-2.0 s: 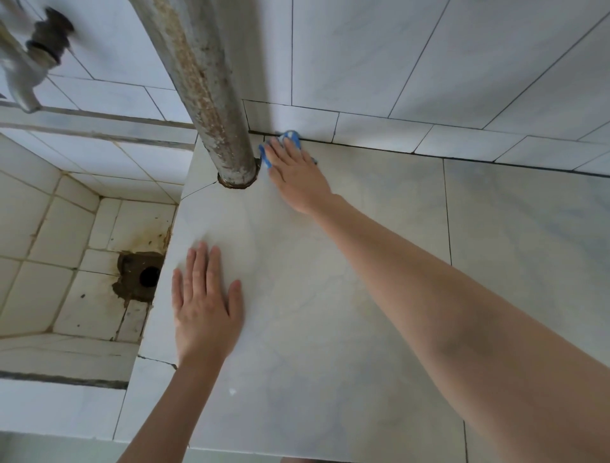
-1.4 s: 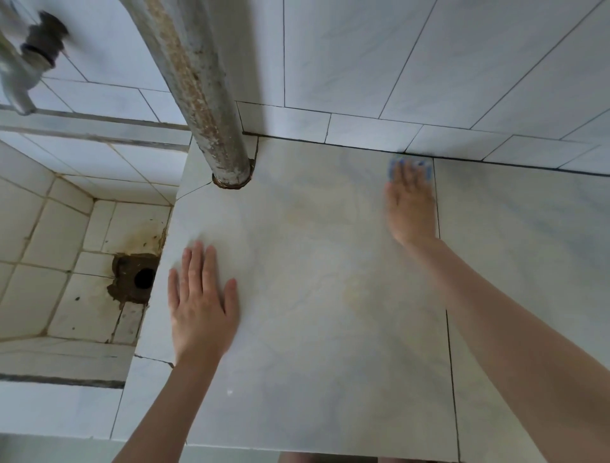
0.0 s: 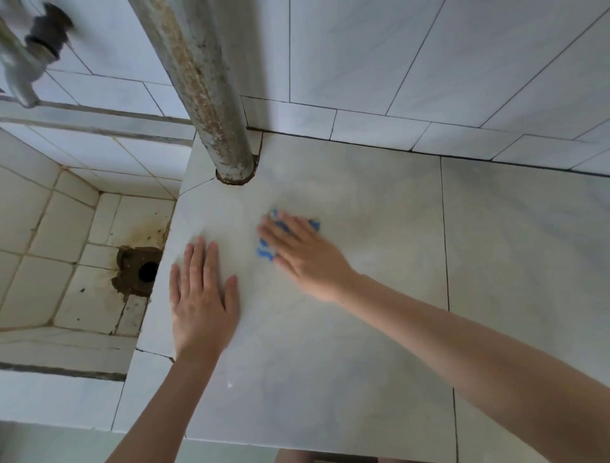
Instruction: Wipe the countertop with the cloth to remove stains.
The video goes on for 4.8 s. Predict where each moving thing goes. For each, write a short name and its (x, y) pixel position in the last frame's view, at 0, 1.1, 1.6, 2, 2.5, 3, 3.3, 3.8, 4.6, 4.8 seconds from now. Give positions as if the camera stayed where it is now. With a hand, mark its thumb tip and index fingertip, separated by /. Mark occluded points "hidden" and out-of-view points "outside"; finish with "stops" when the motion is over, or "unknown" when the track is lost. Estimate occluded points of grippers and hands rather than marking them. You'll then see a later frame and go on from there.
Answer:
blue and white wavy-striped cloth: (285, 235) (343, 205) (333, 333) (412, 228) (374, 311) (424, 184) (333, 232) (467, 215) (484, 256) (406, 335)
left hand: (230, 275)/(206, 245) (231, 275)/(208, 244) (231, 276)/(206, 245) (294, 287)/(278, 254) (301, 293)/(285, 259) (302, 292)/(287, 258) (300, 293)/(285, 259) (301, 292)/(285, 259) (328, 330)/(312, 292) (327, 332)/(312, 294)
right hand: (277, 252)/(268, 227) (329, 220)/(320, 198) (327, 356)/(306, 330) (400, 240)/(392, 221) (367, 330)/(350, 302) (408, 192)/(408, 168) (325, 252)/(315, 231) (453, 224)/(452, 200) (467, 264)/(464, 236) (394, 353)/(387, 318)

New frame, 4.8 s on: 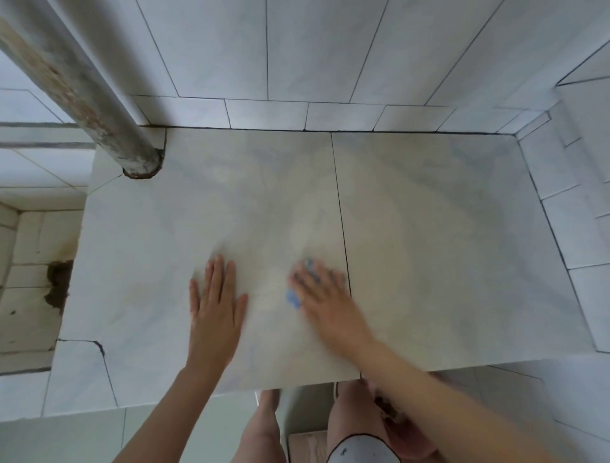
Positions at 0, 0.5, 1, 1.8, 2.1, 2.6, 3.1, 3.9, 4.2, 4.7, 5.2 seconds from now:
blue and white wavy-striped cloth: (314, 284) (430, 284) (313, 347) (383, 334) (504, 328) (393, 279) (386, 254) (337, 208) (426, 175) (329, 162) (436, 147)
left hand: (242, 293)/(228, 264) (248, 313)/(235, 282) (238, 326)/(227, 290) (290, 300)/(280, 263) (323, 291)/(313, 255) (321, 251)/(307, 221) (316, 250)/(308, 222) (316, 250)/(307, 222) (316, 234)/(308, 214) (325, 215)/(316, 192) (326, 214)/(317, 190)
right hand: (304, 301)/(297, 275) (416, 289)/(423, 266) (300, 359)/(298, 329) (368, 342)/(367, 315) (483, 331)/(493, 318) (378, 291)/(376, 267) (371, 260)/(372, 241) (326, 222)/(323, 206) (410, 179)/(412, 164) (322, 173)/(313, 151) (425, 153)/(421, 137)

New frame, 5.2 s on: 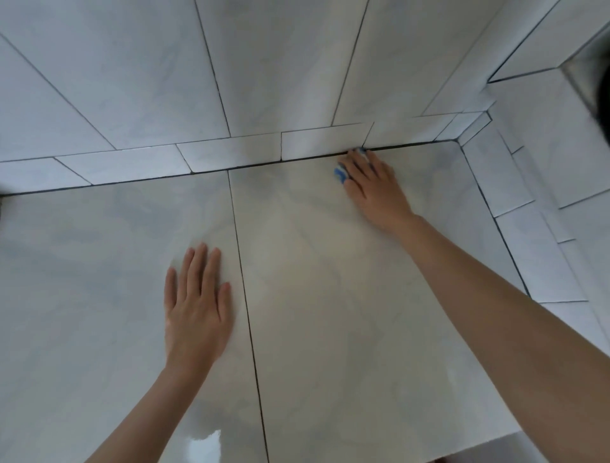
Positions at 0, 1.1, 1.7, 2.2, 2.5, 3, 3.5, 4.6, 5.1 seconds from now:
blue and white wavy-striped cloth: (362, 169) (380, 257) (377, 283) (483, 296) (406, 329) (438, 372) (551, 388) (414, 310) (433, 277)
left hand: (221, 283)/(210, 251) (233, 283)/(218, 255) (303, 308)/(286, 272) (303, 308)/(286, 270) (303, 308)/(284, 271) (303, 330)/(287, 288) (301, 360)/(287, 313) (269, 389)/(257, 338) (249, 374)/(240, 328)
right hand: (349, 179)/(344, 158) (363, 273)/(360, 246) (358, 300)/(358, 268) (468, 295)/(472, 279) (389, 344)/(388, 309) (420, 384)/(425, 351) (538, 399)/(539, 368) (391, 319)/(399, 288) (414, 289)/(418, 264)

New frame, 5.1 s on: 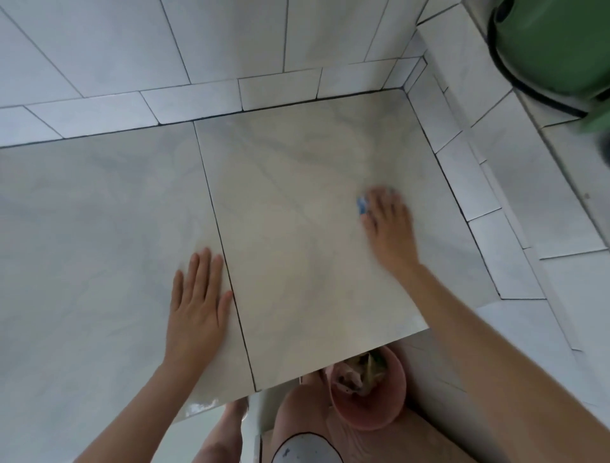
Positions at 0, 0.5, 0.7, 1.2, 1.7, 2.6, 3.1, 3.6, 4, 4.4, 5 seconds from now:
blue and white wavy-striped cloth: (382, 205) (252, 251) (268, 309) (286, 320) (229, 228) (230, 327) (229, 302) (248, 280) (248, 280) (381, 195) (266, 201)
left hand: (225, 289)/(215, 255) (226, 287)/(214, 255) (215, 293)/(205, 255) (209, 310)/(205, 273) (193, 314)/(182, 276) (217, 311)/(219, 296) (217, 287)/(220, 279) (199, 303)/(209, 292) (179, 275)/(177, 249) (202, 239)/(194, 211) (203, 217)/(187, 191)
right hand: (366, 216)/(370, 198) (240, 271)/(234, 247) (260, 330)/(246, 302) (268, 338)/(269, 303) (212, 248)/(207, 220) (243, 311)/(243, 297) (247, 292)/(244, 282) (275, 310)/(264, 295) (224, 296)/(216, 273) (363, 198)/(369, 181) (247, 217)/(239, 195)

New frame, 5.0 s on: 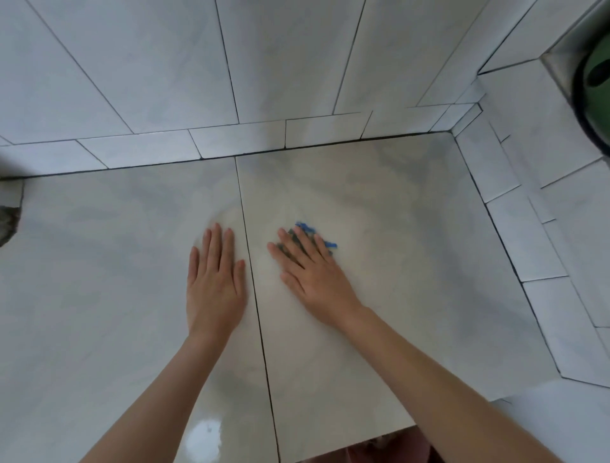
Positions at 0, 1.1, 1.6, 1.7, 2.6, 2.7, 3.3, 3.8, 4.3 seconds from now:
blue and white wavy-striped cloth: (305, 246) (349, 176) (436, 163) (450, 159) (251, 165) (258, 163) (449, 144) (333, 155) (273, 160)
right hand: (285, 264)/(276, 237) (330, 185)/(326, 171) (416, 171)/(419, 151) (432, 164)/(437, 147) (229, 188)/(224, 159) (243, 182)/(235, 158) (437, 149)/(440, 131) (312, 172)/(313, 146) (257, 180)/(251, 156)

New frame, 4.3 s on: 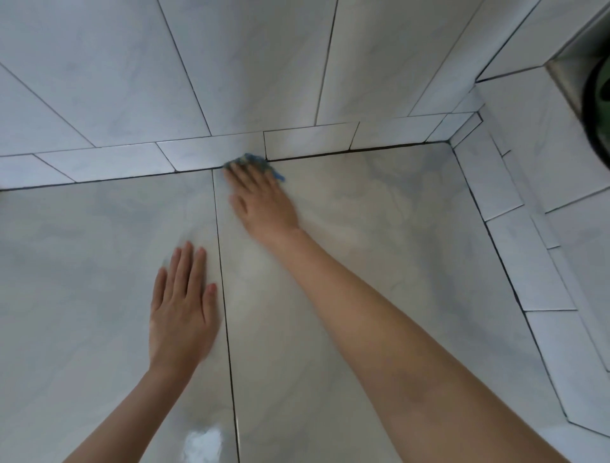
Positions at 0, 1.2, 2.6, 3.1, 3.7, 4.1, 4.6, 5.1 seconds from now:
blue and white wavy-striped cloth: (253, 174) (381, 225) (440, 296) (331, 358) (407, 380) (331, 426) (549, 412) outside
left hand: (209, 284)/(195, 252) (226, 323)/(210, 288) (228, 350)/(216, 310) (222, 394)/(216, 347) (225, 405)/(215, 355) (225, 422)/(214, 369) (225, 421)/(213, 369) (170, 457)/(169, 399)
right hand: (234, 195)/(229, 169) (364, 245)/(365, 219) (411, 310)/(422, 280) (318, 390)/(308, 350) (379, 405)/(389, 363) outside/(306, 417) (523, 423)/(536, 387) outside

